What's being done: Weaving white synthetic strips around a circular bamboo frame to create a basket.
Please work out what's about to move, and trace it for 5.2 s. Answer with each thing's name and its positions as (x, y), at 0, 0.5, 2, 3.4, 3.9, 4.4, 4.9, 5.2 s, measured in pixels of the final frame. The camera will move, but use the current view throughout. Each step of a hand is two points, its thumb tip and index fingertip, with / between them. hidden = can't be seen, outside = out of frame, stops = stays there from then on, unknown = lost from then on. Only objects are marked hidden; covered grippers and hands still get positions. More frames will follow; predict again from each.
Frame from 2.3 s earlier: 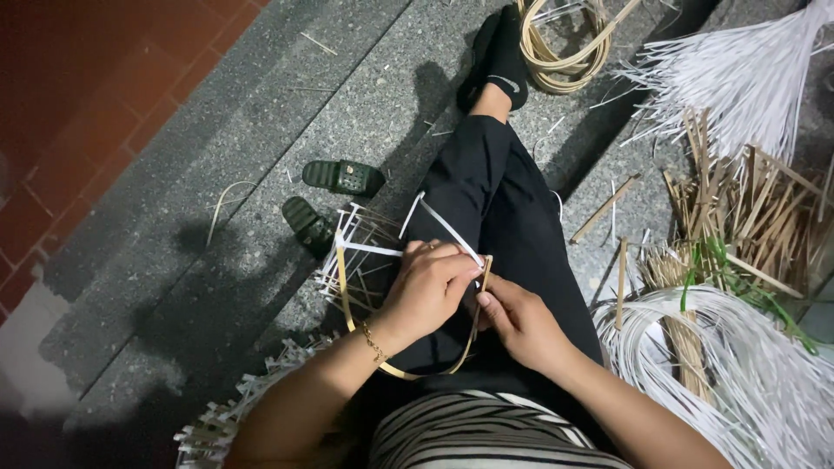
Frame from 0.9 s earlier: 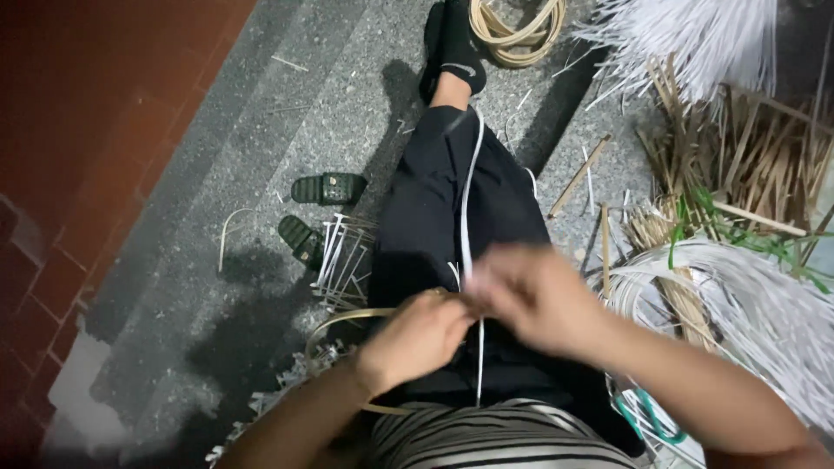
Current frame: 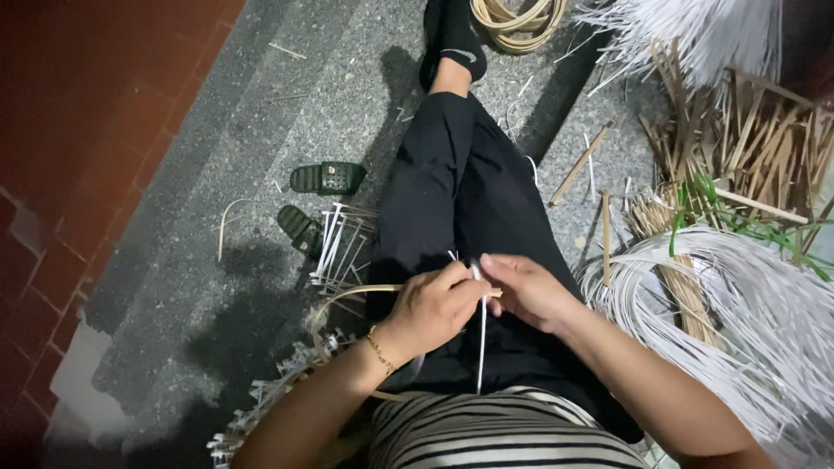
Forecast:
U-shaped bamboo frame with white crossbar: (341, 319) (343, 322) (332, 327) (350, 330) stops
white synthetic strip: (476, 272) (474, 375) (493, 364) (482, 247) (483, 258) (488, 279) (501, 323) (502, 344)
left hand: (478, 298)/(486, 292) (478, 299)/(477, 292) (478, 304)/(468, 300) (454, 270)/(461, 263) (468, 282)/(462, 279) (474, 298)/(471, 296) (465, 311)/(479, 299) (470, 328)/(485, 319)
right hand: (488, 262)/(478, 287) (500, 367)/(496, 356) (496, 313)/(489, 317) (474, 284)/(471, 276) (478, 295)/(483, 252) (474, 262)/(472, 257) (485, 294)/(481, 298) (464, 293)/(457, 312)

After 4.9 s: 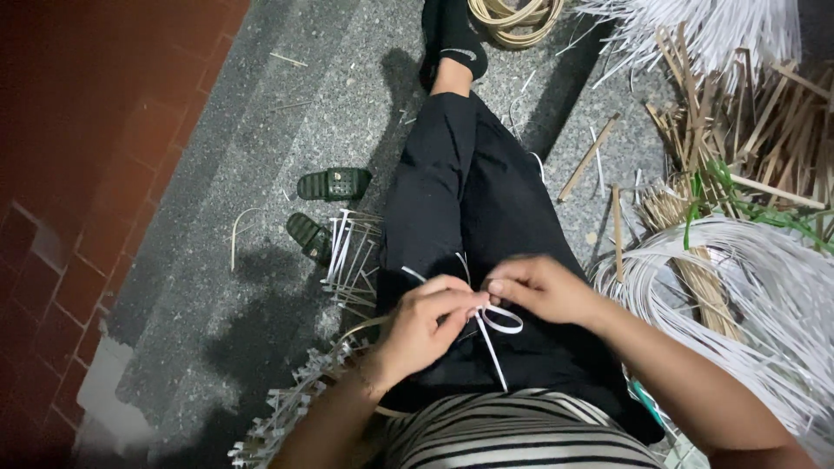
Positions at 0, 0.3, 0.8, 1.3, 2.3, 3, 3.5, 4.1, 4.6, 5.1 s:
U-shaped bamboo frame with white crossbar: (352, 339) (353, 334) (348, 339) (375, 328) (423, 241) (455, 215) (453, 227) (453, 227) (540, 305) (526, 336)
white synthetic strip: (508, 319) (510, 340) (503, 224) (476, 173) (567, 213) (620, 274) (619, 284) (625, 284) hidden hidden
teal-handled scissors: (642, 397) (642, 397) (642, 397) (642, 397) (686, 391) (723, 465) (712, 460) (714, 455) hidden hidden
left hand: (471, 308)/(485, 295) (477, 325)/(491, 316) (475, 306)/(486, 299) (476, 299)/(479, 286) (532, 276)/(541, 265) (578, 326)/(572, 297) (574, 326)/(599, 287) (581, 325)/(600, 287) (477, 171)/(497, 144) (435, 208)/(451, 190)
right hand: (491, 290)/(488, 294) (470, 289)/(464, 308) (504, 189)/(520, 207) (496, 211)/(510, 231) (665, 423)/(668, 360) (660, 428)/(659, 370) (657, 428)/(659, 370) (657, 422)/(666, 367) (665, 395)/(681, 361) (618, 238)/(599, 279)

